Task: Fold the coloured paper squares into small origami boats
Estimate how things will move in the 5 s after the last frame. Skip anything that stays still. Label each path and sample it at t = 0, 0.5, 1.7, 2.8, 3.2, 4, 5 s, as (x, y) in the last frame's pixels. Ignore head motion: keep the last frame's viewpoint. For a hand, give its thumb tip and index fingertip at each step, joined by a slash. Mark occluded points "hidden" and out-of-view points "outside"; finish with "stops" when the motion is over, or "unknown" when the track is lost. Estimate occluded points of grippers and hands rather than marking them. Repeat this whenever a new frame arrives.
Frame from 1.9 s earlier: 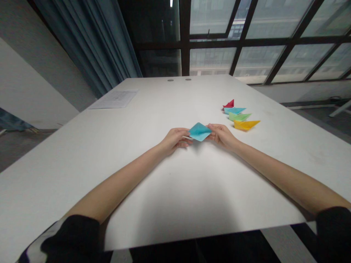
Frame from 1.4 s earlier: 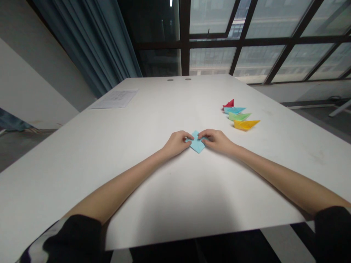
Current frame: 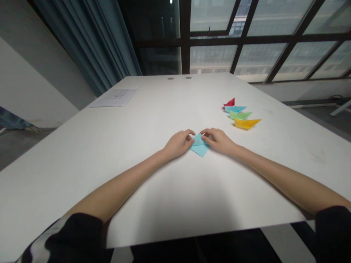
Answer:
light blue origami paper: (200, 145) (199, 146) (200, 145) (199, 140) (198, 143) (198, 144) (197, 131)
left hand: (193, 140)/(196, 136) (192, 143)/(197, 143) (188, 146)/(195, 144) (190, 138)/(190, 137) (189, 141)/(193, 141) (194, 146)/(197, 146) (198, 136)/(195, 135)
right hand: (203, 137)/(199, 135) (201, 141)/(198, 140) (207, 142)/(202, 144) (208, 138)/(206, 137) (209, 141)/(204, 140) (203, 144)/(203, 144) (201, 138)/(202, 135)

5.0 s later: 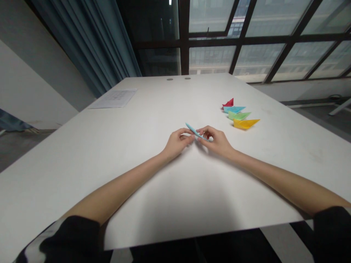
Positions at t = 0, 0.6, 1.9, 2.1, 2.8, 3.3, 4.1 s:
light blue origami paper: (195, 132) (195, 137) (197, 141) (198, 143) (193, 141) (193, 146) (197, 135)

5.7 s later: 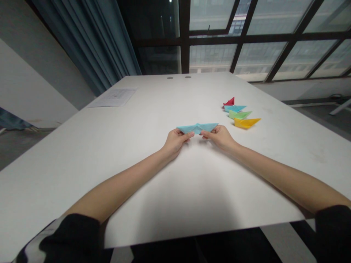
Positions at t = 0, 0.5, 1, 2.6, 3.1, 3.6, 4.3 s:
light blue origami paper: (197, 129) (197, 129) (196, 135) (196, 141) (229, 138) (238, 134) (251, 130)
left hand: (196, 135)/(191, 131) (195, 134)/(190, 131) (188, 133)/(188, 132) (196, 142)/(195, 136) (184, 143)/(182, 136) (182, 144)/(181, 136) (188, 146)/(182, 131)
right hand: (200, 134)/(200, 132) (201, 133)/(201, 132) (201, 139)/(199, 131) (200, 140)/(197, 138) (233, 137)/(231, 138) (241, 134)/(240, 134) (204, 142)/(199, 128)

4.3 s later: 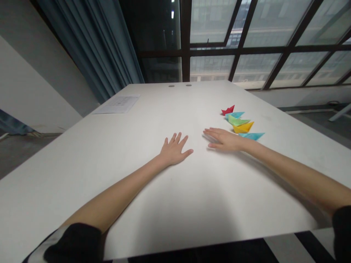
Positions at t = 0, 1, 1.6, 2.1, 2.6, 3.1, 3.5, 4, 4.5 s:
light blue origami paper: (251, 137) (251, 137) (250, 136) (250, 136) (222, 131) (209, 138) (211, 139) (211, 133) (198, 132)
right hand: (208, 147)/(203, 133) (204, 148)/(200, 133) (220, 134)/(214, 131) (248, 133)/(250, 132) (226, 132)/(227, 132) (210, 140)/(215, 137) (211, 140)/(215, 136) (208, 120)/(212, 120) (204, 138)/(203, 130)

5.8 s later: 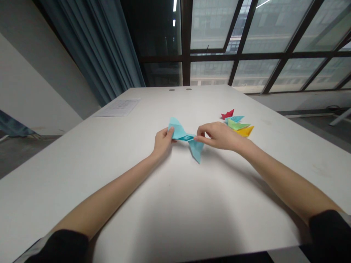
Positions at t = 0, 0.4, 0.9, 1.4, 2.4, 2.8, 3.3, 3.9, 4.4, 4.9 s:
light blue origami paper: (187, 138) (191, 144) (192, 137) (192, 132) (200, 146) (199, 147) (191, 147) (189, 147) (191, 153) (191, 153)
yellow origami paper: (245, 131) (245, 131) (245, 131) (245, 131) (245, 131) (245, 131) (239, 134) (237, 136) (198, 147) (192, 152)
left hand: (175, 127)/(176, 133) (188, 135)/(186, 134) (186, 140)/(184, 131) (182, 136)/(178, 130) (181, 145)/(183, 143) (171, 158)/(176, 160) (175, 159)/(178, 153) (173, 155)/(178, 150) (195, 147)/(192, 136) (189, 152)/(192, 143)
right hand: (195, 142)/(199, 141) (196, 146)/(189, 138) (203, 138)/(193, 133) (204, 130)/(204, 120) (206, 129)/(207, 129) (215, 129)/(214, 124) (242, 132)/(239, 130) (239, 134)/(234, 135) (203, 144)/(198, 145) (198, 135)/(200, 134)

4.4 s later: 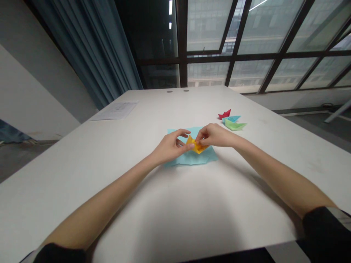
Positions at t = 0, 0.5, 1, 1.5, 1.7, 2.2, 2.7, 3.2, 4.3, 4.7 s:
yellow origami paper: (197, 145) (192, 151) (189, 142) (187, 137) (186, 137) (180, 132) (189, 141) (191, 142) (184, 132) (191, 143)
left hand: (194, 146)/(191, 136) (189, 151)/(192, 143) (186, 135)/(187, 142) (183, 134)/(188, 137) (180, 133)/(184, 134) (164, 128)/(171, 128) (182, 128)/(187, 133) (188, 144)/(191, 136) (182, 136)/(184, 125) (176, 142)/(179, 133)
right hand: (201, 143)/(197, 144) (197, 135)/(198, 134) (191, 143)/(192, 121) (195, 139)/(196, 140) (192, 135)/(193, 137) (198, 145)/(200, 145) (195, 138)/(191, 136) (198, 136)/(193, 135) (198, 127)/(198, 127) (210, 122)/(210, 121)

